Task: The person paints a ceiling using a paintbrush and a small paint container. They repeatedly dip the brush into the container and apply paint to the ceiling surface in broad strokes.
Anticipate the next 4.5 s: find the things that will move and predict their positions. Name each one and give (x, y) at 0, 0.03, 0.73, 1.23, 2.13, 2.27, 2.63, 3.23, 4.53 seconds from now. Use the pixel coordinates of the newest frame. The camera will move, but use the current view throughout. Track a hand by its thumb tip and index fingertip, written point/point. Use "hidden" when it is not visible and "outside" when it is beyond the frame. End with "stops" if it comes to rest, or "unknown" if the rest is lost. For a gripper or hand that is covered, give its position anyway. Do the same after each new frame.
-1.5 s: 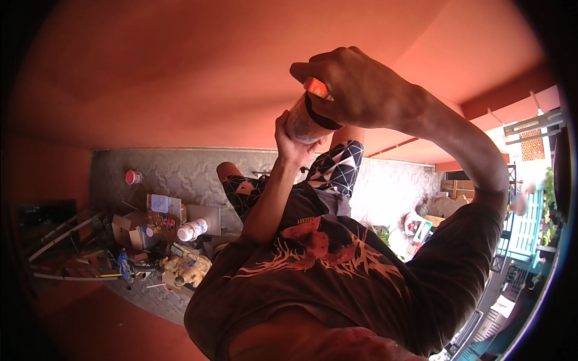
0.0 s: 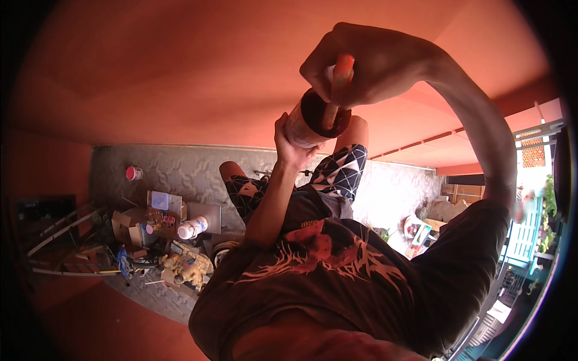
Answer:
small paint container: (313, 120) (313, 119) (305, 107) (311, 104) (313, 92) (314, 91) (314, 87) (312, 78) (305, 38)
wooden-handled paintbrush: (336, 97) (334, 94) (332, 96) (365, 71) (360, 78) (361, 78) (359, 73) (367, 50) outside
left hand: (283, 112)/(316, 110) (281, 112)/(315, 110) (278, 99)/(311, 98) (279, 95)/(309, 89) (286, 85)/(323, 89) (286, 83)/(323, 88) (288, 81)/(324, 83) (282, 79)/(323, 77) (280, 43)/(320, 40)
right hand: (345, 99)/(348, 96) (342, 95)/(347, 93) (340, 102)/(315, 88) (392, 53)/(392, 60) (385, 75)/(379, 72) (382, 73)/(378, 71) (378, 70)/(372, 68) (385, 53)/(376, 46) outside

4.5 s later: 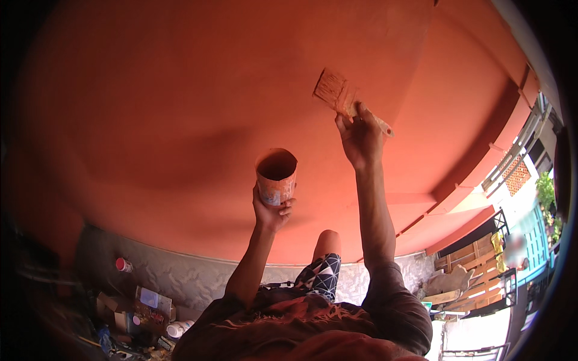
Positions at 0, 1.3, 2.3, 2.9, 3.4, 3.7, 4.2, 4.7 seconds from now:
small paint container: (275, 177) (241, 192) (241, 194) (252, 191) (259, 187) (259, 189) (271, 185) (264, 188)
wooden-handled paintbrush: (350, 102) (336, 47) (408, 24) (449, 65) (352, 76) (465, 72) (423, 75) (385, 140)
left hand: (257, 182)/(287, 178) (224, 200)/(253, 193) (226, 201)/(253, 195) (235, 197)/(265, 193) (246, 191)/(275, 189) (244, 194)/(274, 191) (257, 190)/(286, 189) (249, 193)/(280, 192)
right hand: (363, 108)/(355, 103) (326, 44)/(316, 35) (400, 17)/(398, 5) (445, 58)/(446, 50) (340, 78)/(332, 62) (456, 57)/(457, 46) (417, 73)/(413, 62) (384, 141)/(373, 131)

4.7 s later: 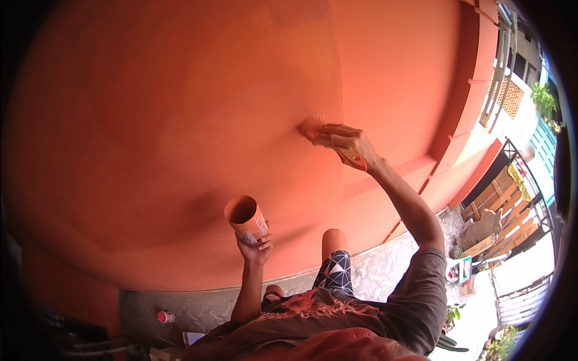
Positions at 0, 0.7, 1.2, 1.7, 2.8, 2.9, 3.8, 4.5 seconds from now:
small paint container: (247, 219) (250, 218) (250, 218) (249, 218) (244, 226) (243, 227) (244, 227) (242, 237)
wooden-handled paintbrush: (331, 141) (353, 99) outside (333, 62) (288, 77) (285, 119) (277, 28) (261, 78)
left hand: (236, 228)/(262, 218) (236, 226)/(266, 218) (239, 226)/(264, 217) (239, 227)/(262, 217) (234, 235)/(259, 224) (233, 236)/(257, 225) (232, 237)/(256, 225) (231, 246)/(251, 234)
right hand: (332, 141)/(315, 138) (354, 101)/(341, 104) outside (330, 67)/(320, 67) (296, 85)/(272, 75) (290, 120)/(270, 120) (273, 31)/(261, 29) (253, 80)/(244, 78)

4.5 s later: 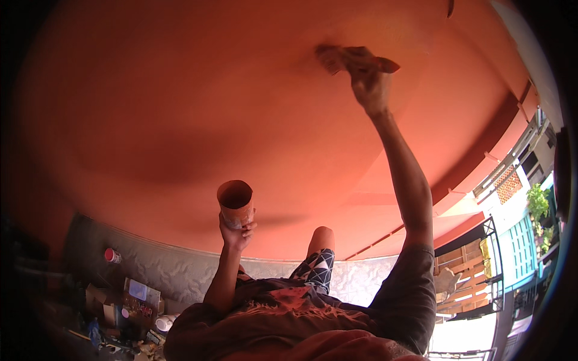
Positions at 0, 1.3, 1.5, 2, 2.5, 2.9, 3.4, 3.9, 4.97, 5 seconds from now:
small paint container: (236, 204) (202, 228) (199, 231) (196, 236) (188, 239) (188, 233) (191, 235) (195, 233) (208, 221) (211, 218)
wooden-handled paintbrush: (355, 60) (317, 48) (295, 63) (338, 50) (268, 62) (210, 124) (227, 87) (374, 87) (296, 131) (315, 124)
left hand: (220, 209)/(247, 205) (188, 233)/(211, 226) (185, 235)/(207, 228) (182, 241)/(204, 234) (176, 244)/(195, 235) (176, 240)/(197, 231) (178, 241)/(199, 232) (182, 238)/(206, 232) (200, 227)/(222, 220) (202, 226)/(224, 219)
right hand: (346, 58)/(338, 52) (311, 45)/(308, 34) (293, 65)/(286, 49) (329, 42)/(327, 34) (266, 59)/(258, 50) (216, 123)/(201, 111) (228, 86)/(220, 74) (373, 78)/(374, 74) (304, 126)/(300, 117) (307, 124)/(302, 118)

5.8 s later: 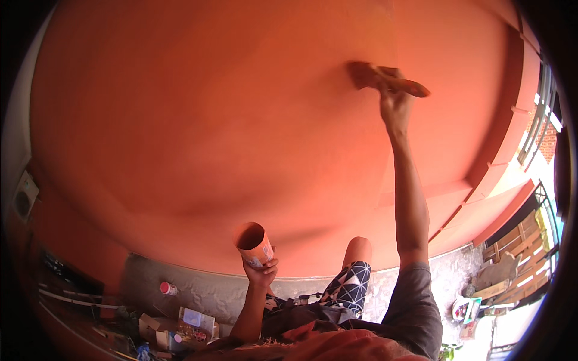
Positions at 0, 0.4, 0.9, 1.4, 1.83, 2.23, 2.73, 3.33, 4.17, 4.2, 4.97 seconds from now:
small paint container: (254, 245) (262, 248) (277, 243) (274, 241) (271, 243) (277, 246) (271, 225) (268, 215) (271, 220) (273, 220) (291, 241)
wooden-handled paintbrush: (386, 79) (308, 169) (284, 189) (264, 210) (267, 209) (278, 195) outside outside (266, 43) (271, 44) (290, 205)
left hand: (244, 251)/(267, 242) (246, 253)/(270, 244) (259, 250)/(284, 243) (254, 245)/(280, 235) (250, 245)/(273, 237) (257, 250)/(281, 240) (252, 232)/(279, 223) (253, 218)/(278, 213) (256, 223)/(280, 218) (256, 224)/(280, 218) (271, 240)/(297, 234)
right hand: (377, 75)/(375, 67) (313, 174)/(297, 163) (279, 191)/(280, 187) (264, 199)/(261, 199) (271, 186)/(263, 196) (286, 178)/(279, 178) outside outside (271, 47)/(259, 43) (273, 51)/(262, 47) (300, 193)/(296, 192)

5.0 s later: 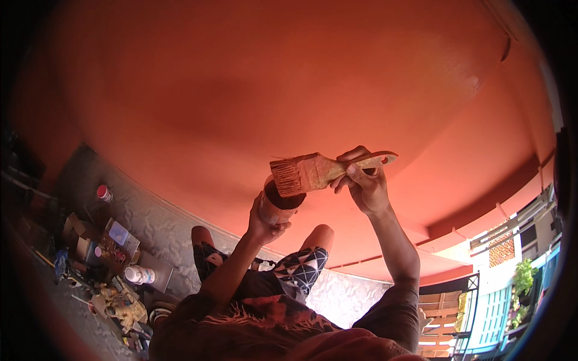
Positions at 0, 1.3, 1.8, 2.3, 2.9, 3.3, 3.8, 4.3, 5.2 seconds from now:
small paint container: (280, 201) (274, 224) (275, 223) (281, 220) (288, 229) (289, 223) (292, 231) (290, 225) (293, 210)
wooden-handled paintbrush: (328, 171) (287, 212) (290, 210) (310, 197) (301, 204) (312, 209) (323, 225) (315, 203) (332, 185)
left hand: (260, 191)/(290, 197) (253, 201)/(279, 199) (251, 203)/(281, 199) (252, 203)/(284, 200) (266, 210)/(293, 214) (262, 206)/(290, 207) (266, 212)/(291, 213) (265, 209)/(290, 210) (267, 200)/(295, 203)
right hand: (347, 164)/(340, 162) (277, 219)/(278, 208) (278, 219)/(289, 211) (293, 204)/(303, 207) (303, 207)/(305, 202) (315, 216)/(309, 217) (328, 234)/(323, 230) (311, 214)/(314, 211) (330, 188)/(334, 184)

